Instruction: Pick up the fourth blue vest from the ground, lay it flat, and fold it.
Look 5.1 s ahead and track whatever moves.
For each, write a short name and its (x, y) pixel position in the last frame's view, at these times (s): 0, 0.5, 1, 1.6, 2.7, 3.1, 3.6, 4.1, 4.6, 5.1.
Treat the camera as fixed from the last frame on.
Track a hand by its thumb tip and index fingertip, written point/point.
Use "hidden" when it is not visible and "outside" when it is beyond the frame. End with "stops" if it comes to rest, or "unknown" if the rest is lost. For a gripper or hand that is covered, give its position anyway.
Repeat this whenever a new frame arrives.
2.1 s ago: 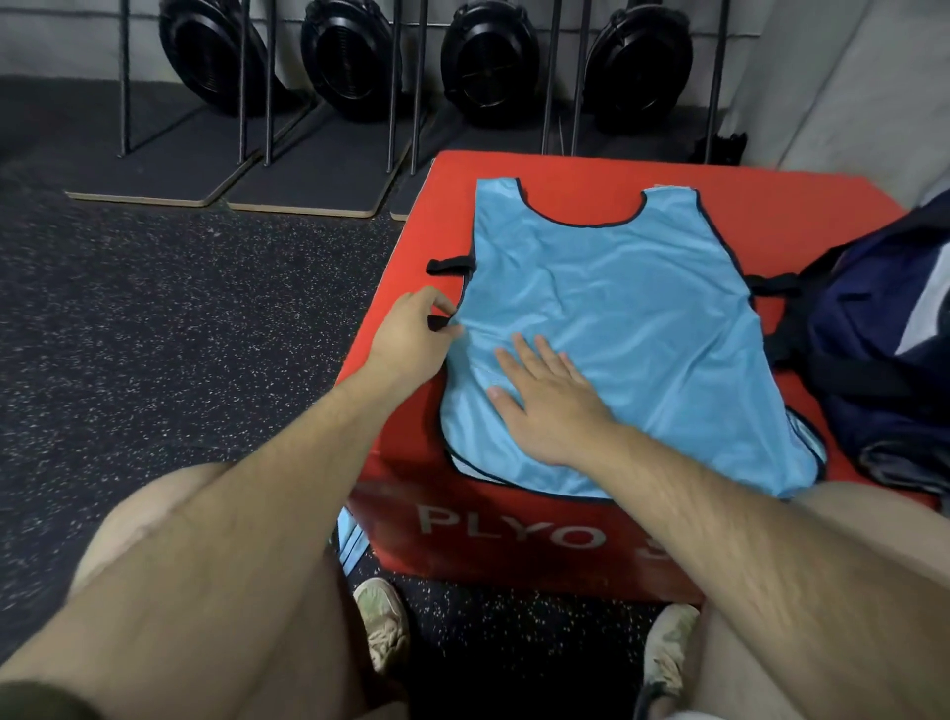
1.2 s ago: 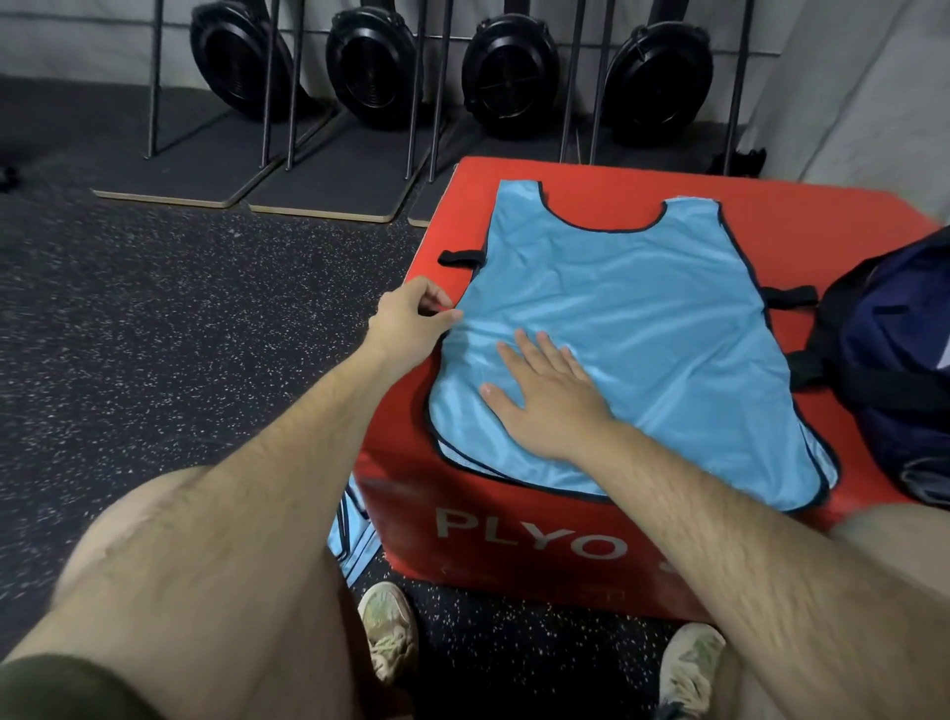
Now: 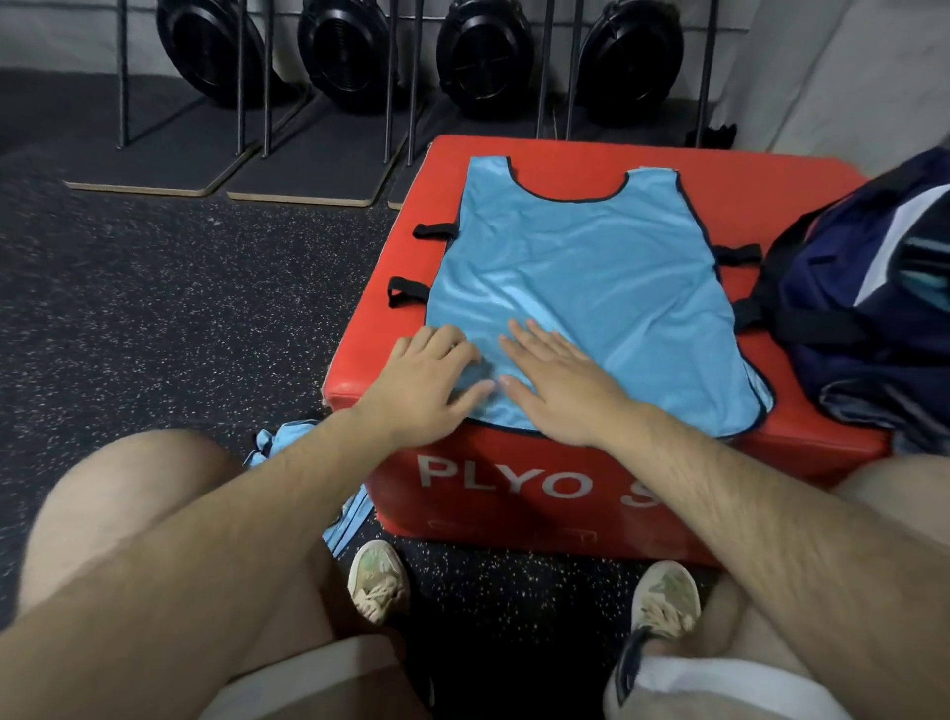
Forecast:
light blue vest with black trim: (586, 300) (588, 292) (588, 298) (593, 309) (582, 307) (592, 302) (602, 285) (608, 272) (604, 287) (612, 277)
left hand: (490, 390)/(474, 366) (490, 380)/(486, 375) (531, 415)/(523, 397) (541, 410)/(529, 394) (592, 431)/(605, 407) (508, 399)/(518, 378) (429, 320)/(441, 310) (422, 280)/(433, 278) (428, 286)/(439, 285) (441, 277)/(437, 286)
right hand: (502, 377)/(501, 333) (641, 418)/(638, 405) (738, 409)/(706, 397) (731, 412)/(701, 404) (743, 430)/(733, 407) (772, 410)/(755, 396) (801, 374)/(774, 347) (812, 360)/(780, 333) (753, 344)/(760, 353) (802, 330)/(797, 322)

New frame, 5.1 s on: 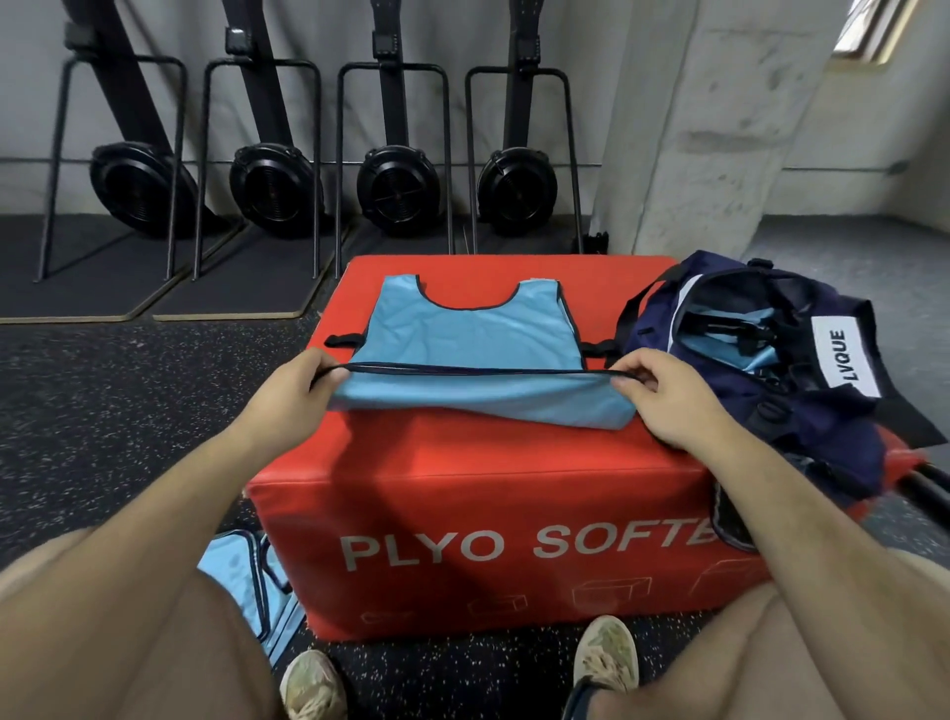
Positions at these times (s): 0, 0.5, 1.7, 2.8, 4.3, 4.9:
light blue vest with black trim: (475, 356) (456, 388) (449, 392) (448, 174) (469, 378) (489, 388)
left hand: (342, 369)/(340, 376) (313, 325)/(296, 341) (348, 311)/(343, 320) (329, 142)/(339, 134) (394, 362)/(378, 382) (390, 345)/(391, 349)
right hand: (616, 381)/(611, 375) (610, 332)/(607, 335) (521, 304)/(526, 313) (566, 153)/(560, 150) (477, 357)/(489, 362) (393, 363)/(388, 325)

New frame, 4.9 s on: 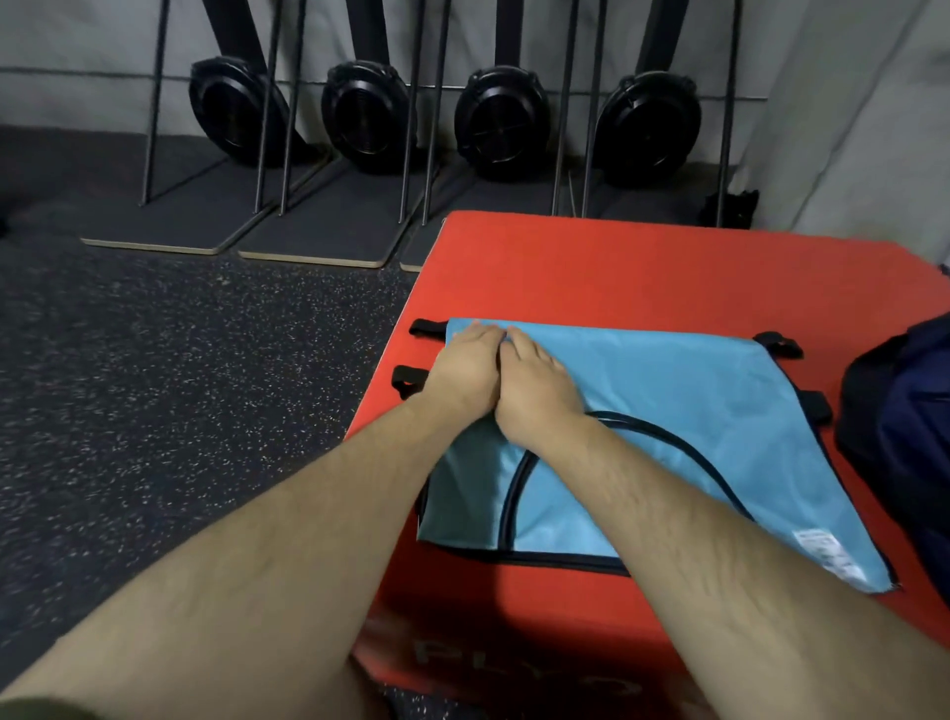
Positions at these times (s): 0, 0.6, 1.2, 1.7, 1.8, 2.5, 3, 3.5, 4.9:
light blue vest with black trim: (638, 445) (637, 444) (622, 450) (586, 456) (582, 457) (592, 452) (631, 455) (625, 464) (605, 468)
left hand: (500, 358)/(497, 358) (495, 348)/(492, 323) (498, 359)/(501, 339) (574, 366)/(567, 340) (608, 366)/(600, 334) (628, 365)/(620, 334) (480, 366)/(468, 337) (449, 369)/(417, 357) (606, 328)/(617, 313)
right hand: (503, 389)/(501, 332) (492, 402)/(510, 359) (504, 411)/(509, 424) (659, 366)/(669, 341) (653, 366)/(663, 338) (645, 366)/(646, 334) (457, 433)/(485, 377) (373, 554)/(392, 496) (589, 504)/(584, 447)

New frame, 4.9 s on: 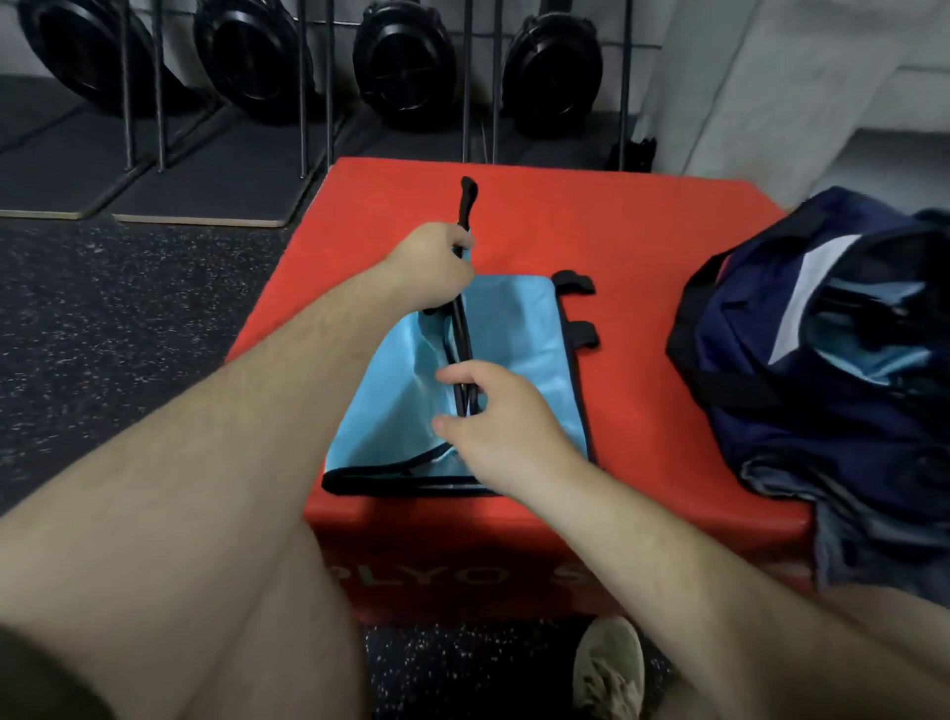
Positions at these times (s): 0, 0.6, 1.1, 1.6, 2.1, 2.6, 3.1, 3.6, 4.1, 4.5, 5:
light blue vest with black trim: (460, 389) (495, 387) (496, 386) (499, 385) (499, 383) (512, 384) (506, 393) (502, 387) (499, 386) (499, 383) (489, 353)
left hand: (461, 261)/(474, 247) (552, 272)/(558, 261) (569, 340)/(566, 329) (596, 354)/(587, 335) (546, 323)/(533, 323) (570, 337)/(577, 316) (518, 304)/(504, 280) (497, 300)/(481, 272) (501, 314)/(493, 284) (501, 331)/(480, 293) (496, 337)/(484, 300)
right hand: (433, 417)/(431, 368) (550, 441)/(544, 399) (538, 432)/(545, 400) (531, 425)/(541, 390) (547, 413)/(554, 392) (541, 404)/(554, 372) (523, 340)/(522, 293) (510, 305)/(530, 280) (516, 319)/(524, 284) (515, 327)/(525, 279) (508, 340)/(510, 300)

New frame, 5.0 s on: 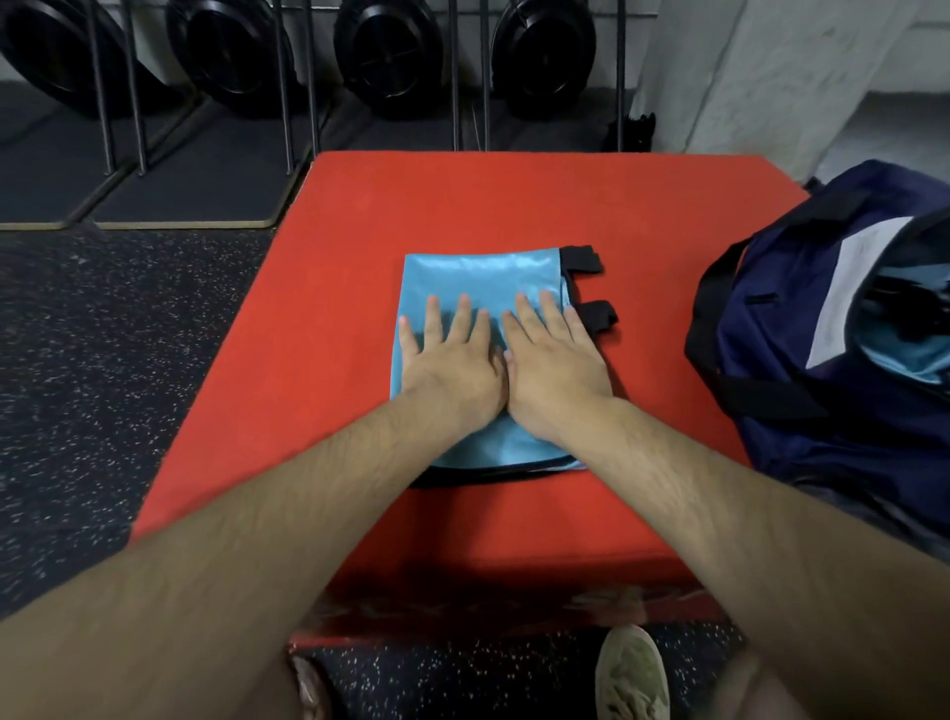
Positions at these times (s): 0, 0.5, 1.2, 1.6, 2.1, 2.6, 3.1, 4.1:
light blue vest with black trim: (490, 364) (480, 367) (476, 371) (480, 364) (484, 352) (493, 413) (486, 381) (500, 372)
left hand: (497, 346)/(482, 305) (489, 391)/(483, 341) (510, 504)/(492, 410) (507, 468)/(496, 445) (475, 459)/(492, 405) (429, 440)/(407, 434) (407, 313)/(388, 330) (474, 350)/(465, 309)
right hand: (510, 349)/(510, 304) (502, 392)/(504, 340) (509, 439)/(506, 382) (507, 513)/(505, 434) (554, 439)/(549, 428) (597, 470)/(592, 442) (548, 323)/(551, 289) (528, 324)/(543, 296)

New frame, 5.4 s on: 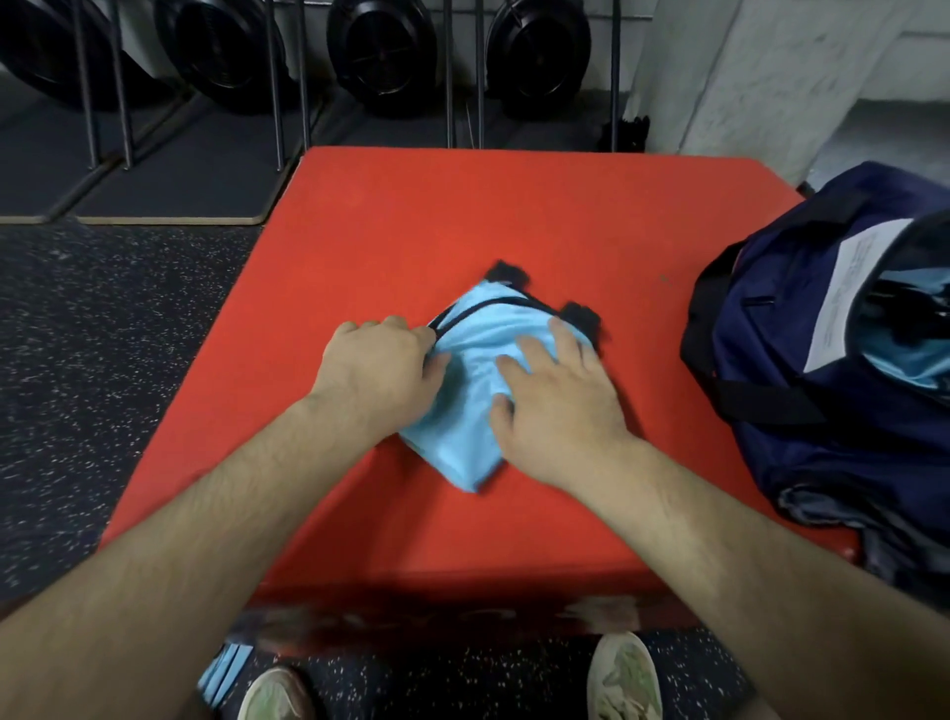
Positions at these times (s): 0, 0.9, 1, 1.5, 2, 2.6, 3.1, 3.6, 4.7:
light blue vest with black trim: (482, 379) (472, 404) (475, 406) (467, 401) (467, 394) (470, 376) (470, 394) (482, 394) (464, 395)
left hand: (445, 350)/(417, 364) (477, 374)/(462, 320) (475, 368)/(463, 318) (462, 425)/(456, 397) (449, 455)/(435, 446) (428, 397)/(407, 396) (433, 334)/(417, 353) (493, 392)/(479, 340) (465, 417)/(453, 334)
right hand: (503, 402)/(518, 385) (498, 359)/(498, 311) (496, 354)/(496, 304) (484, 430)/(485, 406) (501, 493)/(503, 456) (514, 399)/(546, 410) (521, 356)/(523, 365) (516, 357)/(505, 335) (473, 401)/(474, 335)

